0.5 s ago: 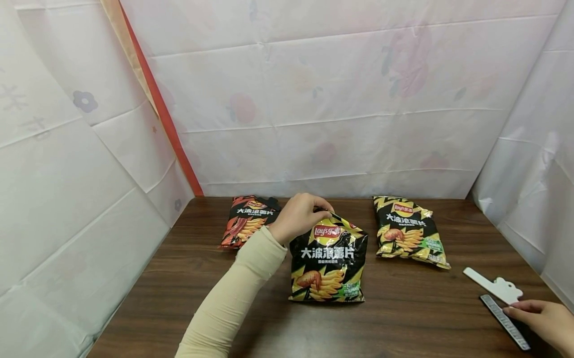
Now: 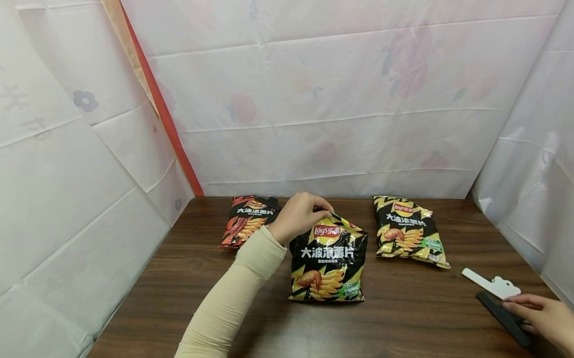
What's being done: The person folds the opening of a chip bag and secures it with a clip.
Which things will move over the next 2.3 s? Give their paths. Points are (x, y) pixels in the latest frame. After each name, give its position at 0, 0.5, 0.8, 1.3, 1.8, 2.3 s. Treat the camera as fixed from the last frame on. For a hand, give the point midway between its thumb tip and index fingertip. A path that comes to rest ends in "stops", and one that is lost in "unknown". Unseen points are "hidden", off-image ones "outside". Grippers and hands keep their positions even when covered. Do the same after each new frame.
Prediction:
black bag clip: hidden (491, 304) (477, 289) (458, 265) (428, 247) hidden

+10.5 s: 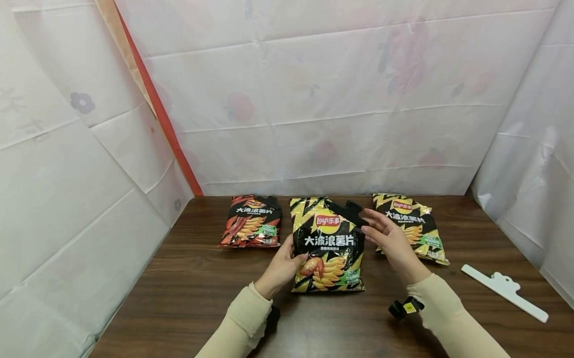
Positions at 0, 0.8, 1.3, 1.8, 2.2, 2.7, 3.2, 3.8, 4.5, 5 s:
yellow and black chip bag: (328, 248) (328, 248) (327, 248) (327, 247) (329, 246) (332, 241) (331, 238) (328, 231) (327, 226) (327, 225)
black bag clip: (346, 213) (347, 213) (345, 213) (345, 214) (347, 213) (351, 209) (349, 208) (345, 202) (342, 197) (341, 199)
left hand: (299, 242) (299, 242) (298, 242) (296, 241) (297, 239) (298, 242) (297, 240) (296, 234) (296, 227) (298, 226)
right hand: (357, 216) (350, 244) (346, 249) (345, 249) (345, 248) (349, 243) (347, 238) (343, 232) (345, 224) (344, 221)

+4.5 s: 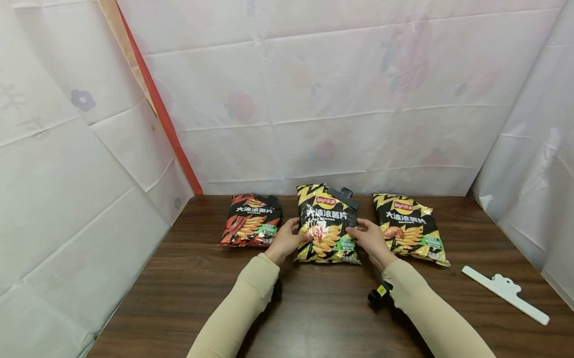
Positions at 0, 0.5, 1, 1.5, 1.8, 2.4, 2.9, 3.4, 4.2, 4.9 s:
left hand: (296, 226) (298, 225) (299, 227) (298, 225) (298, 225) (298, 225) (298, 217) (317, 215) (359, 231) (372, 235)
right hand: (345, 224) (344, 222) (345, 221) (345, 221) (344, 222) (342, 222) (347, 218) (369, 210) (422, 208) (441, 216)

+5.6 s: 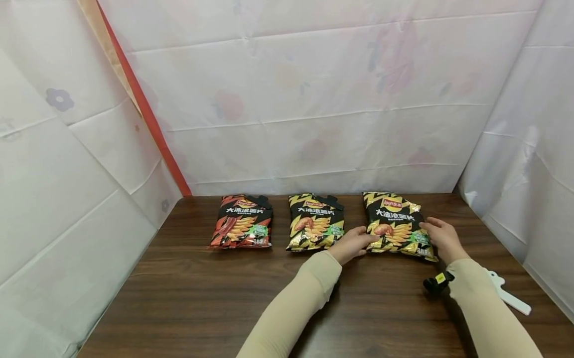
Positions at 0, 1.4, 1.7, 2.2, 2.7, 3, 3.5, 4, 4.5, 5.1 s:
yellow and black chip bag: (397, 225) (397, 225) (397, 227) (395, 230) (386, 233) (379, 234) (365, 236) (354, 237) (341, 238) (325, 242)
left hand: (367, 232) (366, 239) (365, 240) (363, 242) (353, 242) (346, 242) (332, 240) (319, 241) (305, 238) (293, 232)
right hand: (422, 221) (420, 221) (420, 223) (416, 226) (403, 228) (396, 230) (385, 229) (374, 230) (361, 232) (344, 236)

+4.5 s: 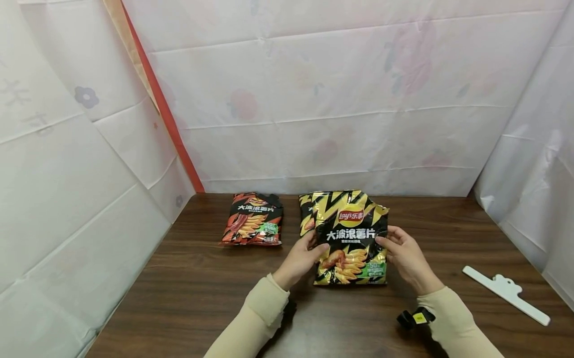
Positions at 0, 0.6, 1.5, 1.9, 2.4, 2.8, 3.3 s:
yellow and black chip bag: (351, 239) (335, 242) (327, 246) (328, 246) (328, 245) (328, 245) hidden
left hand: (314, 237) (303, 231) (296, 238) (296, 238) (292, 241) (289, 228) unknown
right hand: (371, 233) (354, 236) (353, 223) stops

